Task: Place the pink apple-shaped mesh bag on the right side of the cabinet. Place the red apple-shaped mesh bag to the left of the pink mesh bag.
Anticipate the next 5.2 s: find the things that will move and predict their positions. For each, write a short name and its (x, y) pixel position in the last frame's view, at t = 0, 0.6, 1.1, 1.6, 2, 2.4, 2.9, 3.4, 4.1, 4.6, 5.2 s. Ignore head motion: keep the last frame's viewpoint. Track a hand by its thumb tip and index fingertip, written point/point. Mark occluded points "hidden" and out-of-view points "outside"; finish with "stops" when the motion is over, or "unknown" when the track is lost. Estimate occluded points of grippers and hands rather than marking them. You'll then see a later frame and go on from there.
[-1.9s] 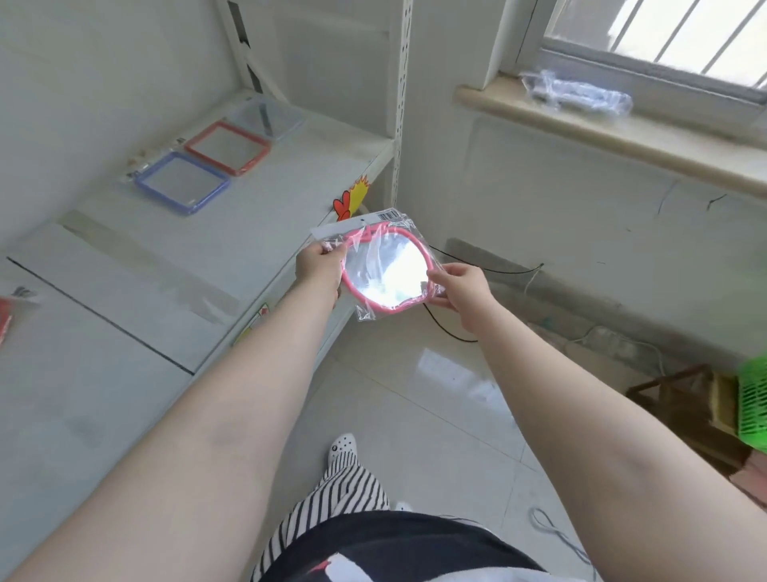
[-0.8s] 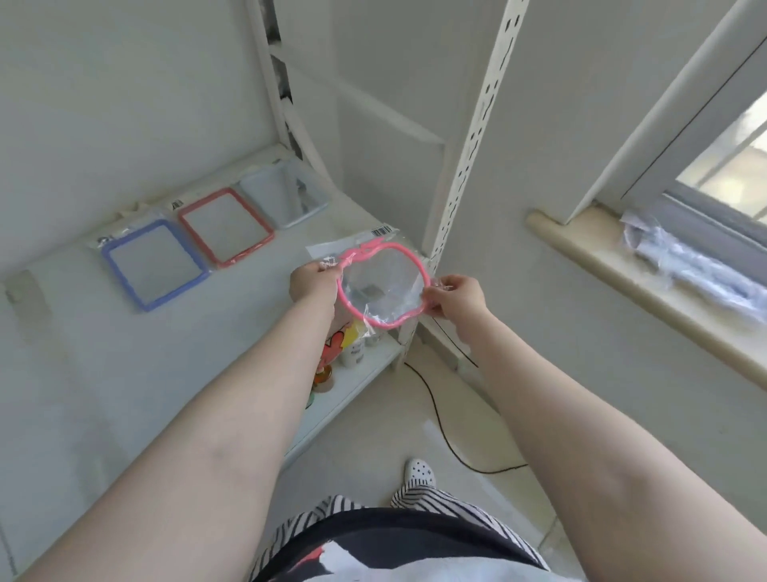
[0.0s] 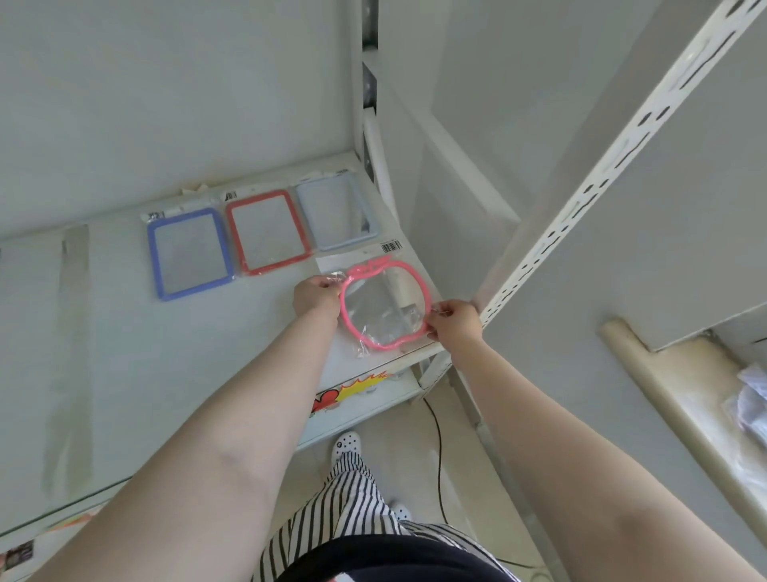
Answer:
hot pink apple-shaped mirror in plastic bag: (385, 305) (380, 296) (376, 296) (377, 296) (379, 290) stops
left hand: (346, 280)/(340, 281) (335, 286)/(328, 277) (331, 285)/(323, 277) (329, 283)/(311, 278) (328, 324)/(316, 306) (244, 403)/(246, 371) outside outside outside outside outside
right hand: (433, 318)/(433, 313) (423, 309)/(425, 305) (418, 308)/(422, 305) (416, 310)/(438, 299) (396, 332)/(406, 311) (302, 402)/(306, 367) outside/(46, 539) outside outside outside outside

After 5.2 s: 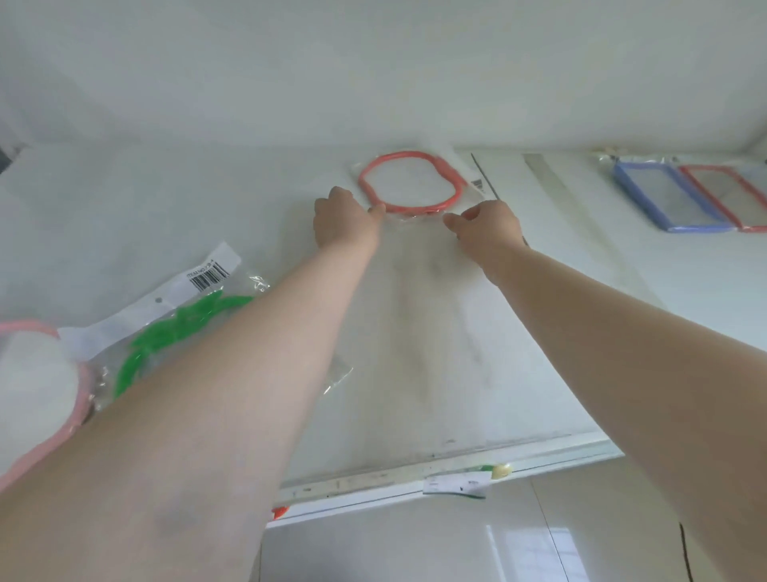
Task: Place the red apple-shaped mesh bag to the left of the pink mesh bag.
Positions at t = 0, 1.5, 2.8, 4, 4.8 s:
red apple-shaped mirror in plastic bag: (412, 184) (493, 168) outside outside outside
left hand: (376, 198)/(347, 195) (466, 178)/(453, 175) outside outside outside
right hand: (450, 213)/(457, 231) (533, 213)/(549, 218) unknown

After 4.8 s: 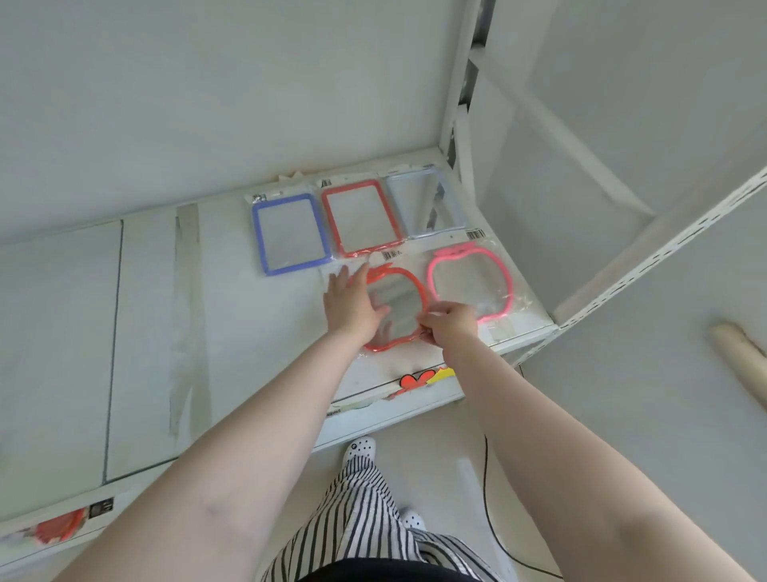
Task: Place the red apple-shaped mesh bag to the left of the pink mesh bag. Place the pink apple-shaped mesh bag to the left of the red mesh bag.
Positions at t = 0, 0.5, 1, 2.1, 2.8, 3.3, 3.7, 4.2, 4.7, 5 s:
left hand: (385, 299)/(362, 260) (394, 317)/(381, 269) (400, 319)/(385, 271) (376, 330)/(377, 307) (114, 474)/(132, 437) outside outside outside outside outside
right hand: (420, 322)/(424, 311) (448, 301)/(457, 289) (457, 313)/(459, 295) (417, 323)/(418, 303) (185, 441)/(188, 411) outside outside outside outside outside

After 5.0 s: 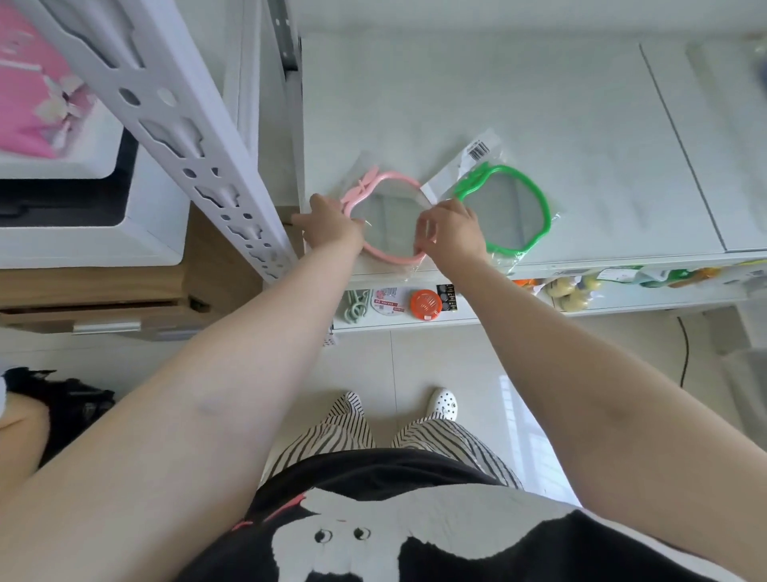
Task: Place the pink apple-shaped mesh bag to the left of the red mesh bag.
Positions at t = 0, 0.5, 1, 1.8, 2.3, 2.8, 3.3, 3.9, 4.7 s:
light pink apple-shaped mirror in plastic bag: (388, 217) (375, 200) (400, 149) (682, 312) outside outside outside outside outside
left hand: (356, 220)/(331, 209) (327, 201)/(312, 185) (338, 155)/(326, 136) (643, 282)/(644, 267) outside outside outside outside outside
right hand: (425, 244)/(421, 237) (405, 222)/(406, 204) (451, 162)/(452, 163) (738, 360)/(730, 356) outside outside outside outside outside

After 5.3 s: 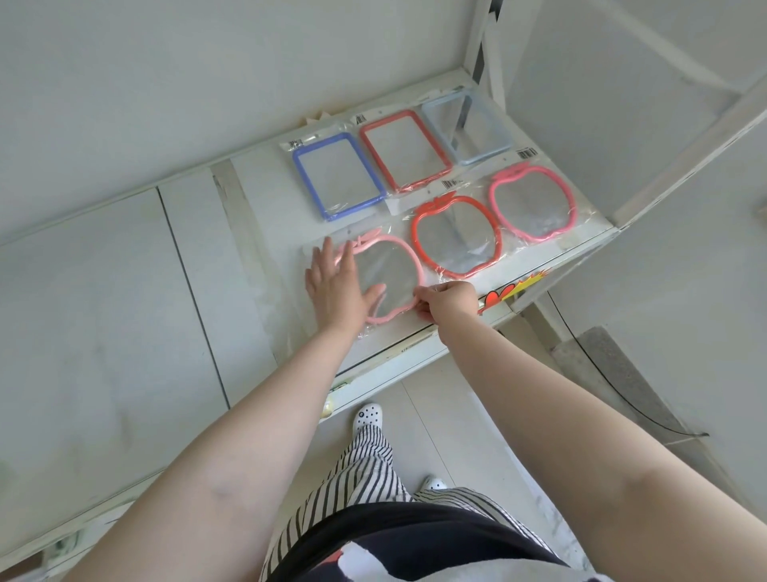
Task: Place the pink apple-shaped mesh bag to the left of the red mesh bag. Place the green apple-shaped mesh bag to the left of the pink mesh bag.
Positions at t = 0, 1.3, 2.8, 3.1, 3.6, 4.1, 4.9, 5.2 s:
left hand: (378, 282)/(346, 239) (364, 305)/(355, 272) outside outside outside outside outside outside
right hand: (415, 293)/(424, 299) (416, 307)/(421, 284) outside outside outside outside outside outside

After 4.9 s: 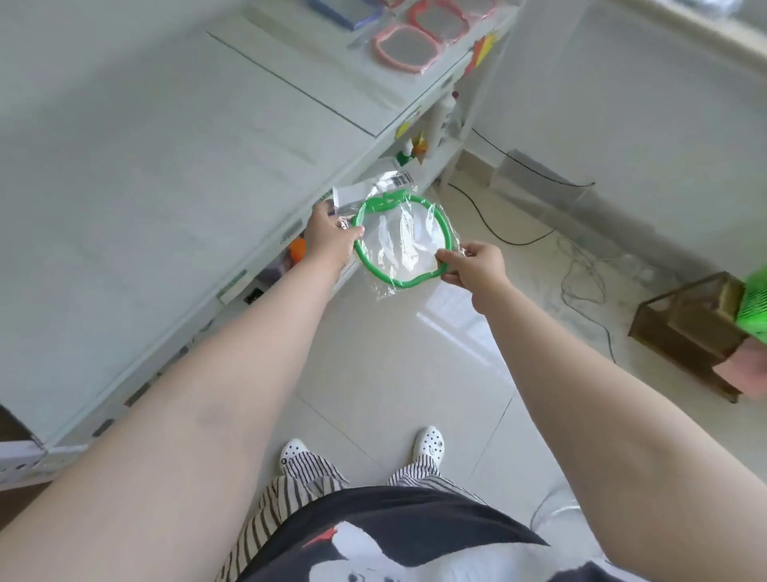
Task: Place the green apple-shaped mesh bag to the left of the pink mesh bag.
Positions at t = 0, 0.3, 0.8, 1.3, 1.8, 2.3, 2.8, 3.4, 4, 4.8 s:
green apple-shaped mirror in plastic bag: (403, 240) (469, 240) (480, 188) (457, 118) (421, 67) (368, 77) (367, 80) (369, 75) (370, 74) (373, 70)
left hand: (362, 233)/(340, 208) (435, 223)/(417, 217) (452, 171)/(434, 160) (427, 102)/(412, 91) (394, 67)/(375, 61) (338, 76)/(321, 72) (334, 82)/(320, 79) (393, 70)/(350, 46) (397, 76)/(352, 57) (421, 38)/(392, 26)
right hand: (438, 255)/(448, 254) (518, 252)/(523, 253) (524, 196)/(527, 198) (496, 121)/(500, 122) (461, 55)/(464, 56) (406, 67)/(410, 62) (402, 76)/(413, 67) (417, 52)/(420, 43) (413, 68)/(421, 58) (448, 33)/(453, 20)

